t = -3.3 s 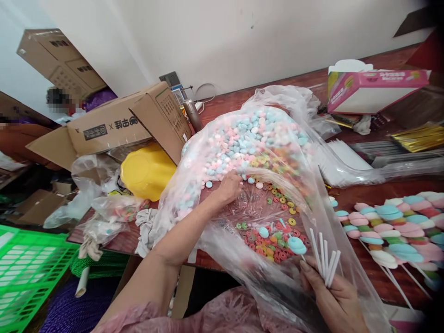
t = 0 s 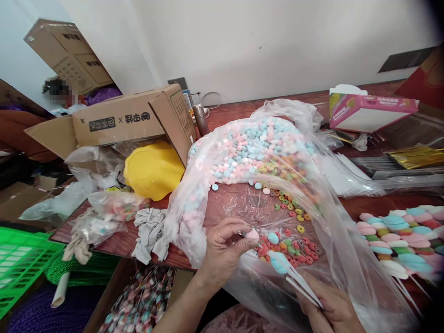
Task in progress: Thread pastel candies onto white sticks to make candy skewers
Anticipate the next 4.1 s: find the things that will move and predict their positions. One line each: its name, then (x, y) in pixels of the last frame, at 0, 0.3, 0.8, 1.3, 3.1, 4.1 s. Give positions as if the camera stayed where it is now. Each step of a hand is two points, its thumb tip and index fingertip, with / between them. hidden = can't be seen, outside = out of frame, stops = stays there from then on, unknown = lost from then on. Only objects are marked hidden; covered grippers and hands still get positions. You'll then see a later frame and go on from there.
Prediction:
bunch of white sticks: hidden (301, 289) (297, 291) (295, 283) (362, 258) (306, 264)
candy skewer with blue base candy: hidden (276, 259) (271, 262) (274, 256) (329, 243) (300, 247)
pink and blue candy: (253, 236) (254, 231) (253, 226) (249, 230) (324, 233) (295, 241)
left hand: (258, 242)/(254, 233) (255, 236)/(259, 230) (253, 234)/(262, 232) (256, 240)/(249, 215) (256, 218)/(259, 222) (283, 230)/(288, 231)

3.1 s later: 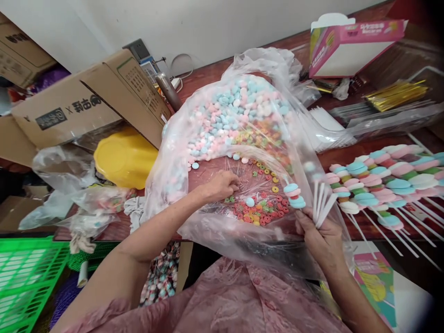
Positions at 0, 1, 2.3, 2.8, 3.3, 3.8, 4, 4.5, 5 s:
bunch of white sticks: (321, 205) (276, 219) (269, 243) (335, 214) (303, 222) (296, 220) (315, 213) (305, 219) (301, 223)
candy skewer with blue base candy: (296, 198) (271, 206) (257, 224) (308, 203) (287, 209) (275, 209) (287, 202) (282, 207) (278, 210)
pink and blue candy: (292, 191) (267, 202) (250, 220) (305, 195) (281, 203) (271, 203) (284, 195) (278, 201) (275, 206)
yellow ring candy: hidden hidden hidden hidden hidden hidden (279, 185) (273, 194) (269, 199)
left hand: (234, 188)/(238, 191) (248, 195)/(252, 195) (248, 224)/(241, 213) (270, 191)/(278, 194) (278, 187)/(270, 188) (263, 203)/(268, 204) (259, 198)/(263, 188) (233, 189)/(241, 182) (197, 169)/(199, 170)
right hand: (297, 214)/(297, 227) (288, 228)/(272, 215) (278, 245)/(256, 231) (307, 219)/(304, 226) (296, 228)/(288, 231) (278, 230)/(274, 235) (286, 220)/(283, 227) (284, 227)/(280, 223) (284, 229)/(277, 226)

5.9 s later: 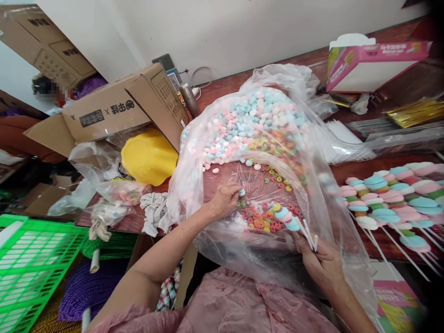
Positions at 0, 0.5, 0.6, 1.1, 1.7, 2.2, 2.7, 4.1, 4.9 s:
bunch of white sticks: (310, 237) (306, 229) (307, 226) (285, 234) (282, 243) (267, 240) (261, 228) (341, 233) hidden
candy skewer with blue base candy: (288, 219) (286, 216) (287, 214) (266, 217) (261, 223) (260, 220) (255, 213) hidden hidden
pink and blue candy: (283, 215) (282, 211) (282, 210) (263, 213) (258, 218) (256, 217) (251, 211) hidden hidden
blue and white candy: (241, 192) (239, 195) (239, 196) (236, 200) (245, 205) (242, 205) (242, 204) hidden hidden
yellow ring candy: (276, 207) (275, 203) (275, 202) (255, 205) (252, 208) (249, 210) hidden hidden hidden
left hand: (237, 193)/(245, 195) (237, 197)/(245, 198) (238, 197)/(247, 197) (245, 204)/(246, 194) (243, 210)/(252, 206) (240, 202)/(248, 198) (245, 205)/(248, 201) (230, 194)/(230, 198) (207, 174)/(212, 176)
right hand: (296, 240)/(293, 247) (295, 235)/(296, 247) (294, 233)/(295, 245) (281, 237)/(268, 236) (272, 240)/(263, 247) (287, 250)/(262, 233) (280, 241)/(259, 234) (315, 230)/(305, 222) unknown

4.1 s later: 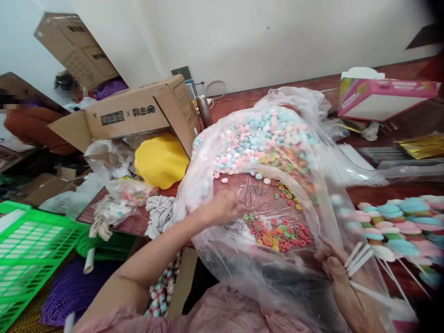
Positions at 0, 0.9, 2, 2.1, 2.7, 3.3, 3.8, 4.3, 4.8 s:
bunch of white sticks: (359, 261) hidden (324, 260) (318, 257) (297, 259) (325, 249) (362, 250) (353, 255) (336, 252)
candy skewer with pink base candy: hidden hidden (280, 232) (279, 231) (281, 237) (297, 229) (327, 226) (320, 228) (313, 229)
round pink candy: hidden hidden (259, 209) (260, 209) (279, 218) (297, 226) (327, 226) (321, 230) (314, 229)
left hand: (241, 205)/(240, 209) (218, 182)/(221, 185) (263, 213)/(256, 202) (263, 213)/(255, 201) (267, 213)/(274, 212) (292, 221)/(305, 214) (287, 193)/(294, 194) (269, 199)/(279, 203) (274, 201)/(277, 204)

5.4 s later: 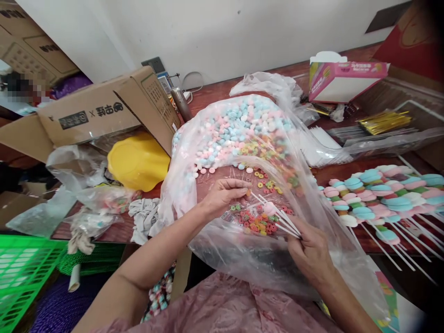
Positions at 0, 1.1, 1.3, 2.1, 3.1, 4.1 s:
bunch of white sticks: (287, 223) (290, 228) (304, 221) (281, 230) (280, 236) (290, 230)
candy skewer with pink base candy: (268, 207) (267, 214) (278, 210) (264, 215) stops
round pink candy: (270, 208) (268, 215) (280, 211) (266, 216) stops
orange ring candy: (248, 192) (263, 212) (275, 207) (261, 213) hidden (263, 215)
left hand: (252, 192)/(252, 189) (262, 208)/(257, 187) (245, 193)/(248, 184) (250, 205)/(253, 199) (250, 213)/(260, 214) (227, 188)/(227, 191)
right hand: (294, 235)/(275, 218) (279, 230)/(271, 226) (287, 225)/(280, 224) (283, 235)/(269, 228) (284, 238)/(271, 228) (280, 234)/(272, 226)

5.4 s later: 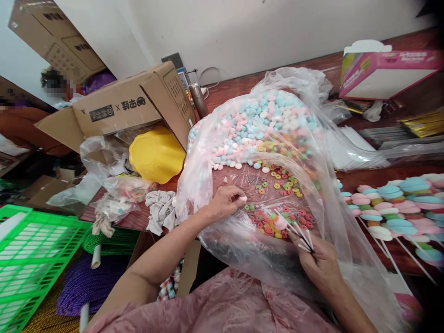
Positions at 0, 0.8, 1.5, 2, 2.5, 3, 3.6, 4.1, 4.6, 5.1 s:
bunch of white sticks: (304, 239) (301, 252) (305, 237) (297, 235) (337, 221) (337, 234) (318, 248) (304, 242) (293, 237) (298, 245)
candy skewer with pink base candy: (280, 222) (276, 224) (277, 217) (279, 214) (305, 205) (305, 208) (292, 215) (282, 216) (273, 215) (275, 221)
round pink candy: (281, 223) (278, 225) (279, 219) (279, 217) (308, 210) (308, 213) (297, 219) (286, 221) (278, 219) (278, 226)
orange ring candy: hidden (273, 222) (272, 215) (289, 209) (305, 204) (298, 208) (291, 214) (281, 216) (273, 215) hidden
pink and white candy: (243, 199) (252, 206) (261, 201) (273, 203) (299, 195) (298, 198) (284, 204) (273, 208) (266, 210) (270, 215)
yellow ring candy: hidden hidden hidden hidden hidden (288, 185) (262, 198) (266, 203) (260, 208) hidden
left hand: (247, 199)/(246, 200) (262, 216)/(254, 203) (263, 208)/(265, 197) (271, 215)/(278, 202) (280, 174)/(276, 182) (294, 189)/(290, 190) (264, 201)/(260, 198) (263, 203)/(257, 186) (258, 202)/(266, 203) (269, 210)/(274, 210)
right hand: (295, 240)/(284, 231) (306, 250)/(286, 235) (296, 241)/(282, 232) (291, 237)/(277, 226) (313, 222)/(307, 223) (319, 233)/(307, 224) (316, 248)/(299, 226) (308, 247)/(288, 225) (299, 240)/(282, 225) (297, 244)/(282, 229)

